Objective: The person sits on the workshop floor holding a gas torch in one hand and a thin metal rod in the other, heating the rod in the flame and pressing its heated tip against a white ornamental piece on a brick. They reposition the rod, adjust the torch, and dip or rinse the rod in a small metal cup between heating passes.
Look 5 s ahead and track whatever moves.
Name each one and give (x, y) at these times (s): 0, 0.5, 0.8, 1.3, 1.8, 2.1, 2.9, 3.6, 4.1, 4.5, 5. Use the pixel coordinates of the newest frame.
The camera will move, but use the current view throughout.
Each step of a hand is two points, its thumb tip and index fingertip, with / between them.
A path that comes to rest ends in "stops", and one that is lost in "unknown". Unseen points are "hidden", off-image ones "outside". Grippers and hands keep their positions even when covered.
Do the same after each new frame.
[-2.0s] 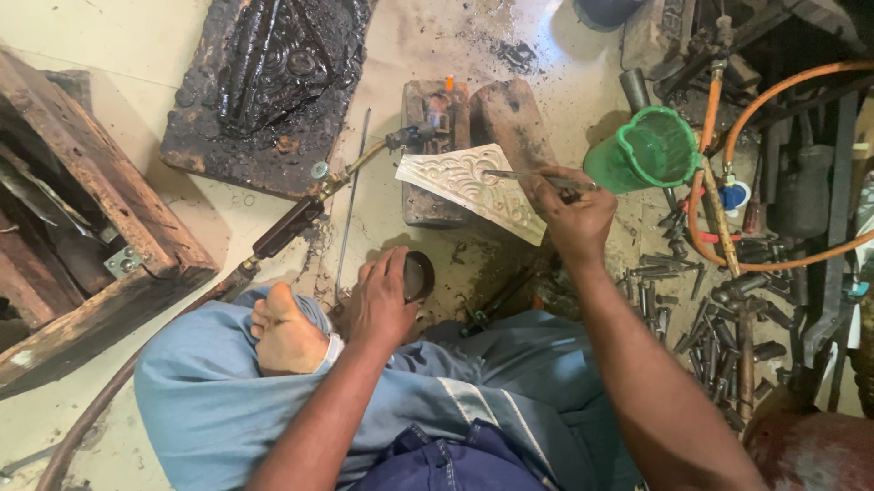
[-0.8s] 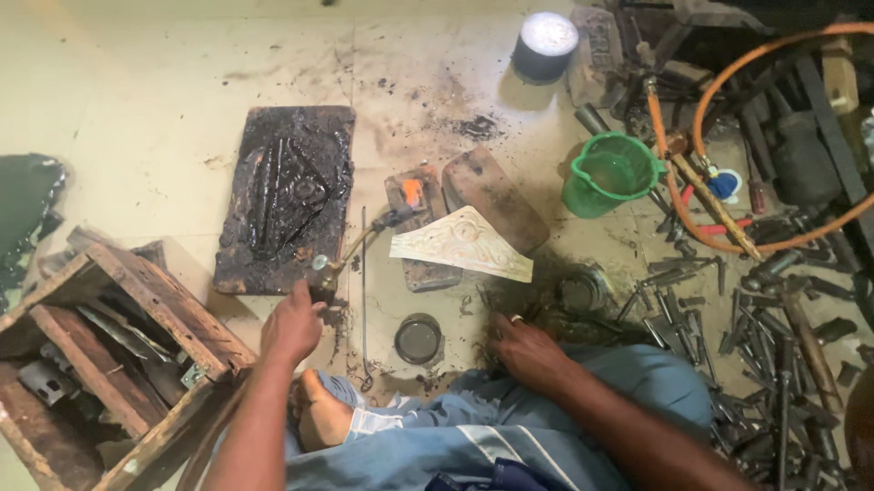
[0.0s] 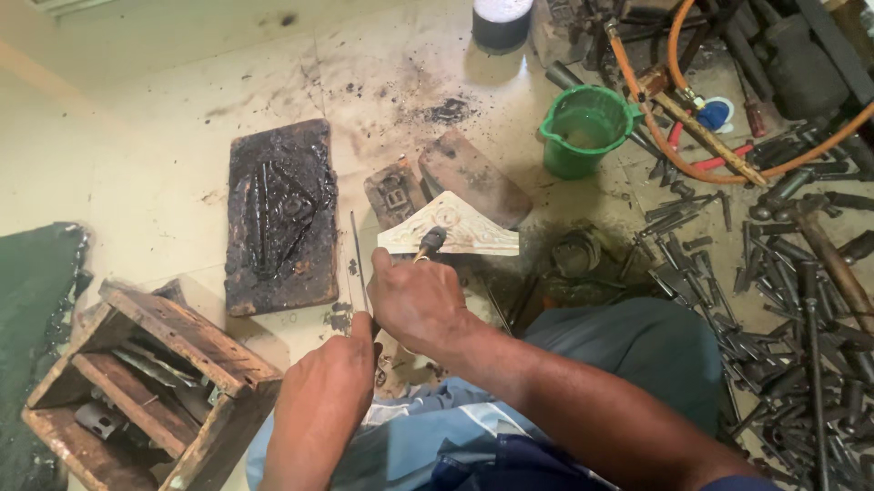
gas torch: (374, 325) (356, 318) (350, 316) (353, 308) (353, 308) (358, 299) (395, 296) (395, 297) (393, 295) (386, 291) (376, 294)
thin metal rod with looped end: (361, 273) (361, 273) (361, 273) (361, 273) (361, 273) (361, 273) (361, 273) (351, 273) (356, 274) (358, 276) (433, 291)
left hand: (361, 340)/(355, 342) (355, 350)/(338, 333) (352, 349)/(336, 334) (345, 345)/(332, 323) (346, 342)/(329, 323) (343, 349)/(324, 330) (379, 338)/(373, 301) (366, 332)/(365, 333) (372, 339)/(356, 330) (371, 338)/(354, 323) (360, 342)/(342, 327)
right hand: (379, 280)/(386, 275) (365, 290)/(371, 276) (350, 287)/(361, 272) (353, 303)/(360, 269) (357, 290)/(359, 259) (388, 312)/(394, 279) (347, 331)/(337, 340) (360, 318)/(347, 322) (361, 321)/(348, 331) (372, 354)/(383, 356) (506, 369)/(493, 350)

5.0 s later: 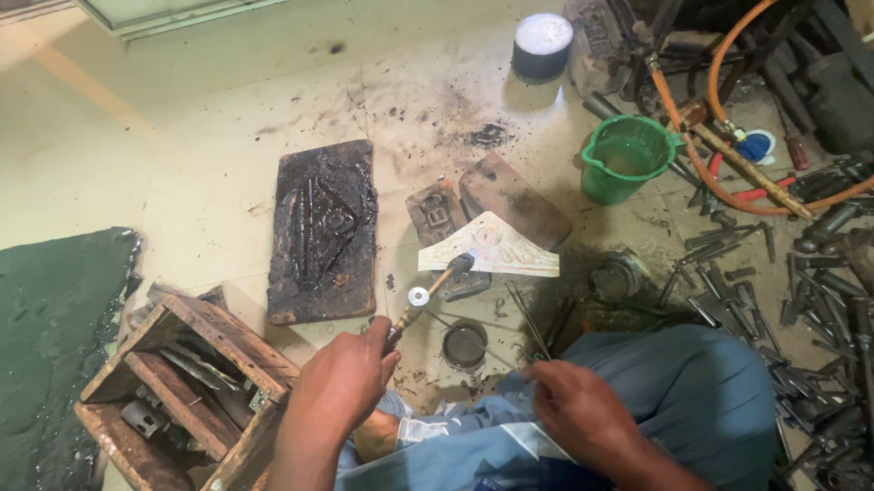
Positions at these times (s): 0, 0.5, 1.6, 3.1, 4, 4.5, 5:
gas torch: (412, 310) (414, 303) (418, 316) (411, 329) (391, 331) (409, 335) (399, 326)
thin metal rod with looped end: (472, 309) (598, 337) (629, 344) (651, 266) (652, 260) (651, 257) (629, 248)
left hand: (396, 356)/(378, 341) (398, 350)/(380, 334) (401, 364)/(385, 346) (391, 382)/(383, 346) (379, 382)/(371, 287) (380, 393)/(400, 303) (379, 386)/(391, 293)
right hand: (539, 393)/(526, 372) (610, 349)/(614, 329) (599, 348)/(568, 323) (674, 275)/(657, 259) (684, 265)/(669, 255) (686, 264)/(669, 254) (652, 249)/(640, 243)

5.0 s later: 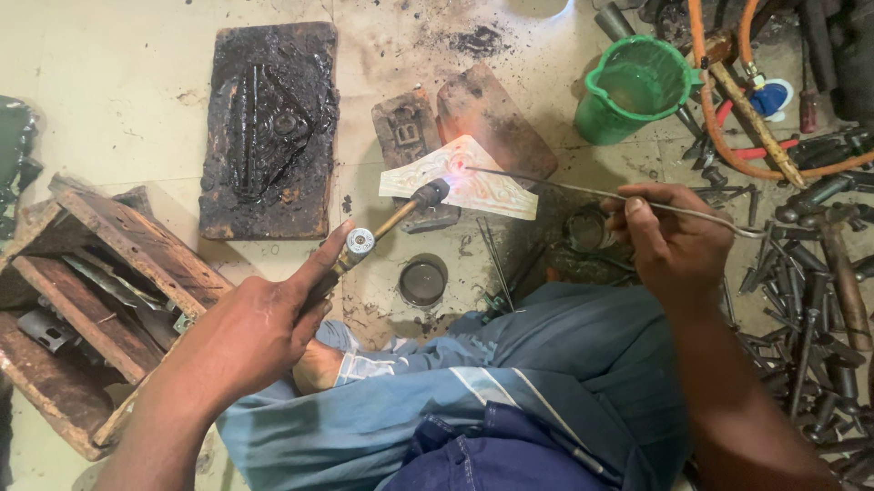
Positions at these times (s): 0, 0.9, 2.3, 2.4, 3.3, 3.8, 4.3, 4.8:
thin metal rod with looped end: (617, 196) (603, 185) stops
right hand: (638, 200)/(627, 191) (626, 187)/(618, 180) (631, 182)/(622, 177) stops

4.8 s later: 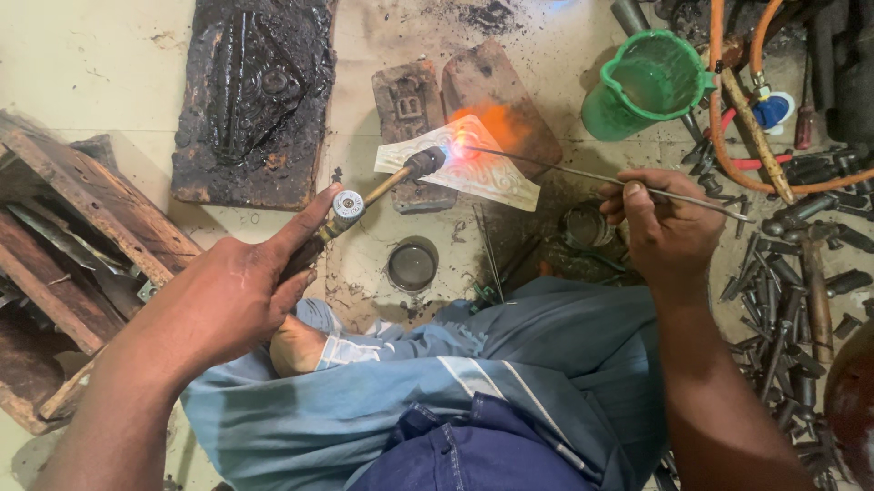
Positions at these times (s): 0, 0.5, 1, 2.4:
gas torch: (339, 220) (329, 214) (320, 224) (337, 227)
left hand: (307, 287)/(327, 189) (296, 279)/(311, 190) (293, 288)/(305, 195) (303, 292)/(320, 201)

